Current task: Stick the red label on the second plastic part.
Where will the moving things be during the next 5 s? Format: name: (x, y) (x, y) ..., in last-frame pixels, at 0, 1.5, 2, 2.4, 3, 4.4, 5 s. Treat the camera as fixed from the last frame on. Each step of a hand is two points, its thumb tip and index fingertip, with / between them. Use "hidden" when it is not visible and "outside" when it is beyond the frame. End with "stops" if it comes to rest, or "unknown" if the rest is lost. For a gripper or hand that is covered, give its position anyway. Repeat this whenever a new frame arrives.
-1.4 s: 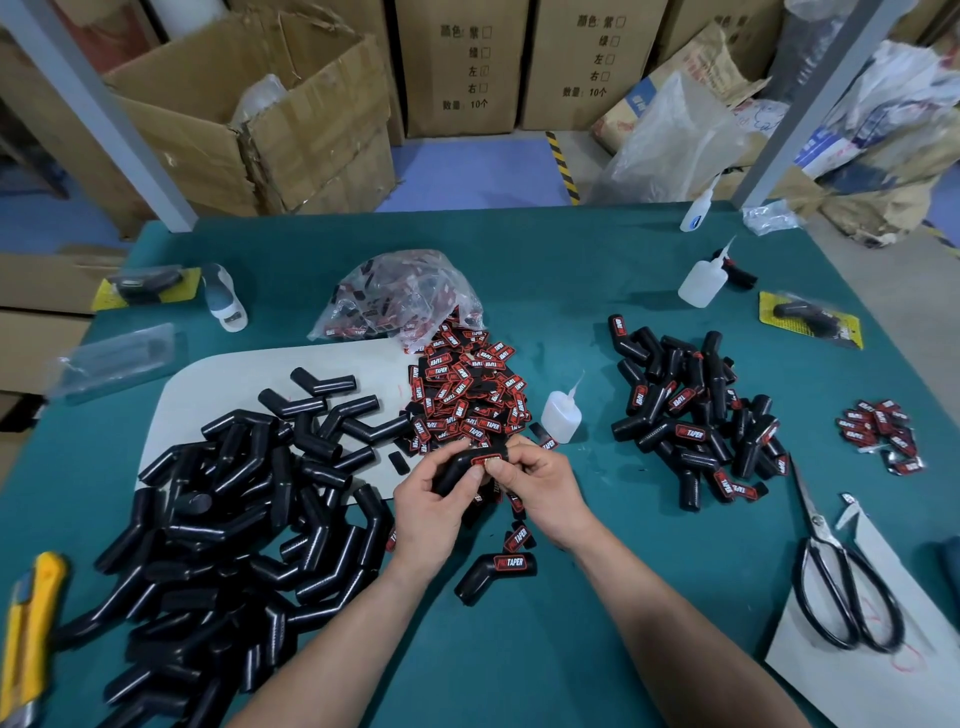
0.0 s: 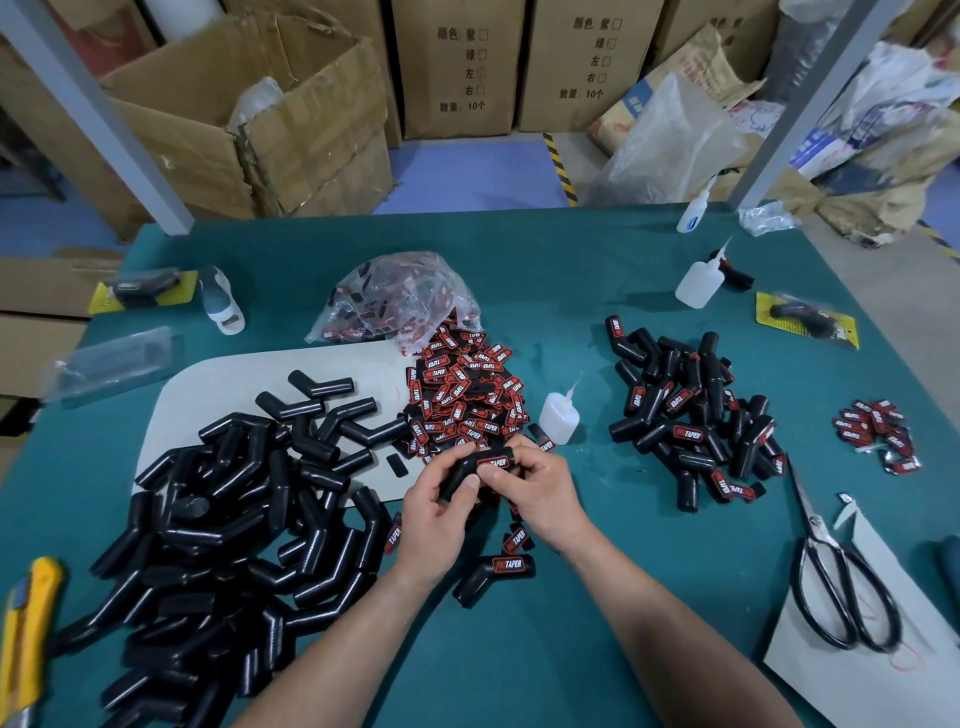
left hand: (471, 476)/(470, 445) (479, 477)/(480, 464) stops
right hand: (479, 465)/(484, 468) (488, 465)/(492, 480) (497, 456)/(505, 486) (488, 466)/(488, 477) (494, 455)/(496, 483) (497, 458)/(499, 485) (496, 454)/(502, 472)

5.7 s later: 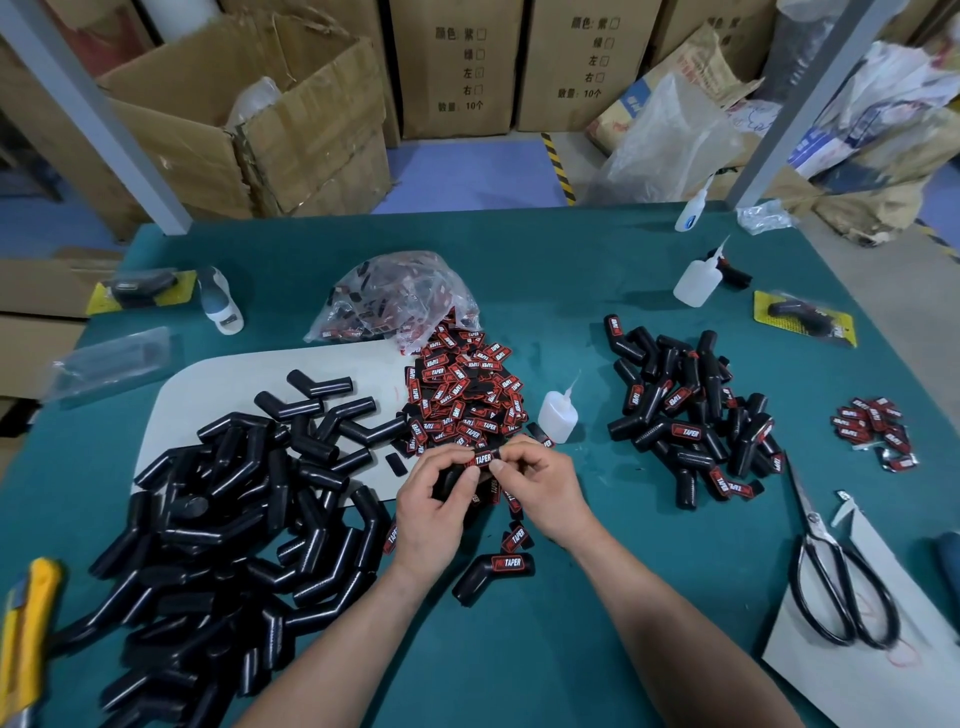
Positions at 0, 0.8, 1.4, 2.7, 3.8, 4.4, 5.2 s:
right hand: (492, 464)/(494, 465) (484, 466)/(486, 476) (500, 451)/(503, 466) (481, 464)/(487, 488) (487, 490)/(481, 495) (484, 477)/(480, 496) (493, 462)/(499, 473)

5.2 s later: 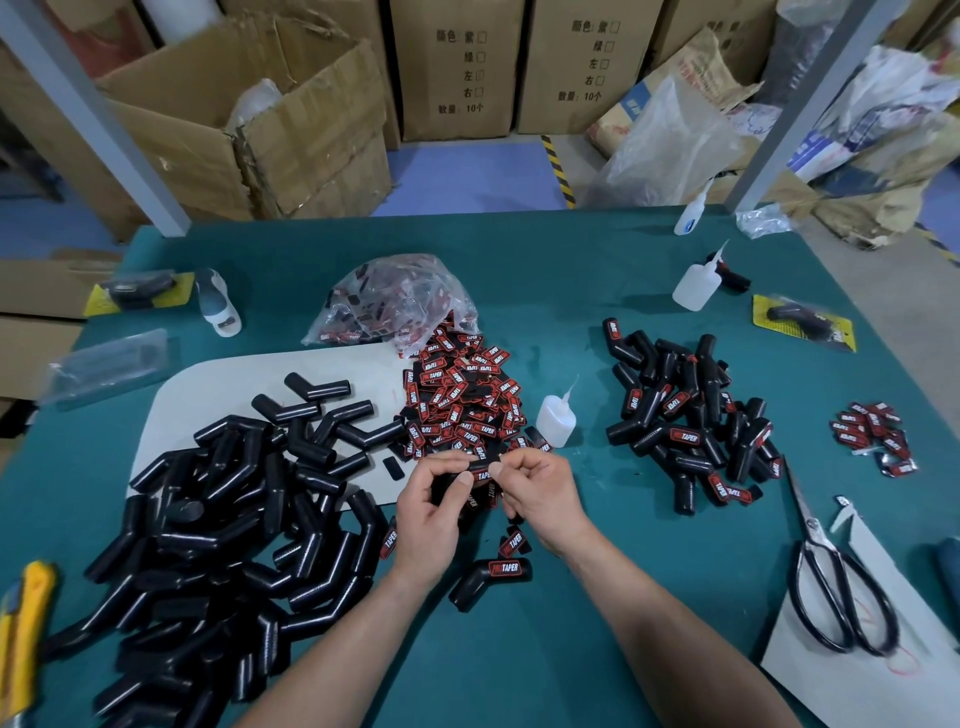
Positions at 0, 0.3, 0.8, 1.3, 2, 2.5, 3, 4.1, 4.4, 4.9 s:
left hand: (466, 471)/(466, 465) (465, 471)/(468, 466) (473, 479)/(477, 470) (477, 478)/(480, 463) (467, 481)/(469, 468) (473, 481)/(477, 466) (472, 474)/(467, 442) (470, 480)/(462, 447) (468, 481)/(463, 448) (464, 479)/(452, 441)
right hand: (491, 466)/(497, 477) (490, 466)/(497, 475) (494, 458)/(500, 476) (497, 459)/(505, 476) (492, 471)/(486, 455) (494, 472)/(489, 457) (487, 468)/(491, 449) (482, 473)/(482, 464) stops

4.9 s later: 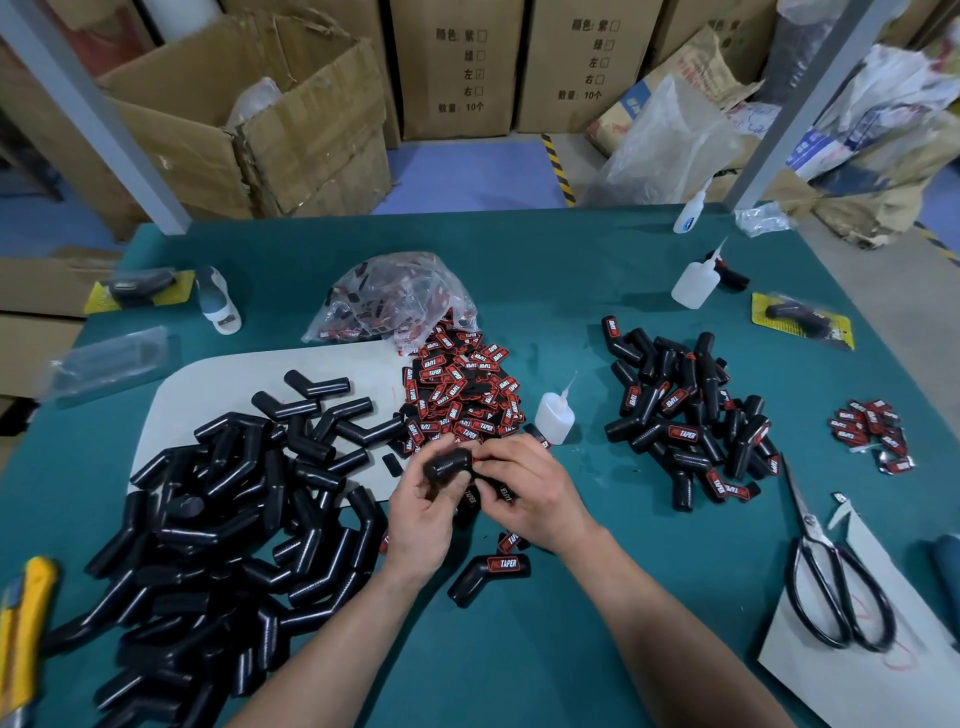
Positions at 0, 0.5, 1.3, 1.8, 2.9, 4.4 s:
black angled plastic part with red label: (454, 464) (459, 452) (466, 450) (466, 449) (465, 466) (497, 592)
left hand: (463, 476)/(451, 438) (465, 469)/(444, 437) (469, 470)/(461, 440) (468, 469)/(460, 441) (458, 467)/(455, 455) (460, 479)/(451, 520)
right hand: (479, 470)/(479, 459) (484, 457)/(478, 448) (484, 457)/(480, 465) (484, 454)/(482, 472) (503, 444)/(483, 440) (416, 437)/(405, 422)

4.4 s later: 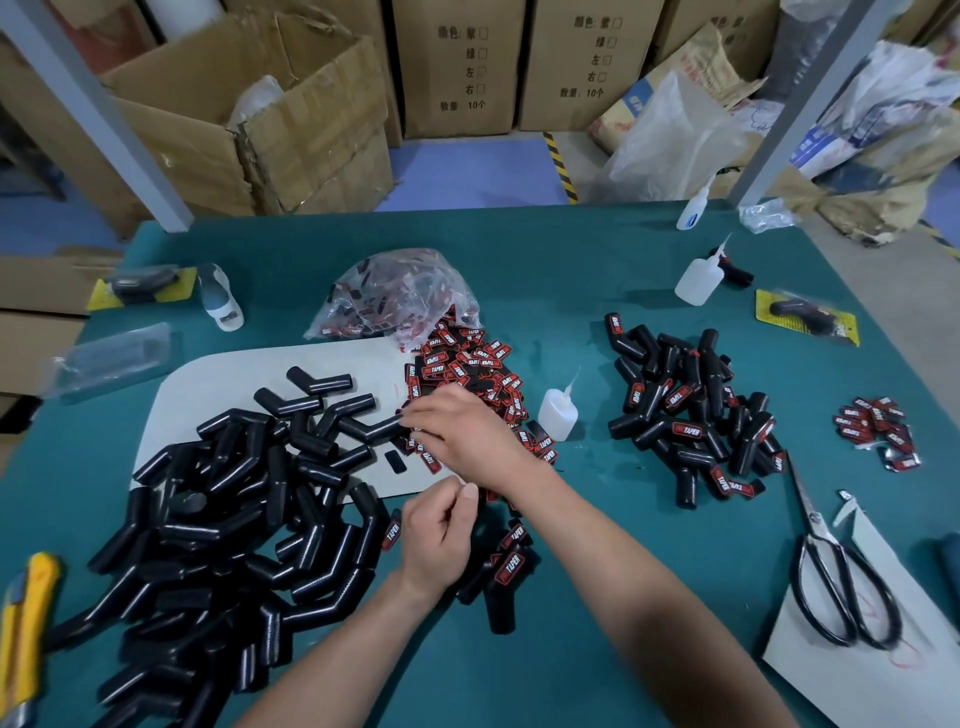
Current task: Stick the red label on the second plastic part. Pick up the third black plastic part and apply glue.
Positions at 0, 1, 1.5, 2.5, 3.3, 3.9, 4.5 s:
black angled plastic part: (372, 432) (472, 463) (451, 445) (455, 451) (463, 455) stops
white glue bottle with needle nozzle: (558, 414) (558, 414) (541, 431) (588, 423) (590, 435) stops
left hand: (463, 474)/(454, 516) (481, 471)/(474, 442) (455, 454)/(444, 428) (463, 464)/(451, 439) (470, 468)/(463, 439) stops
right hand: (418, 433)/(407, 418) (524, 444)/(516, 429) (531, 437)/(538, 413) (584, 417)/(575, 422) (587, 427)/(590, 425) (585, 430)/(590, 437) (582, 431)/(589, 438)

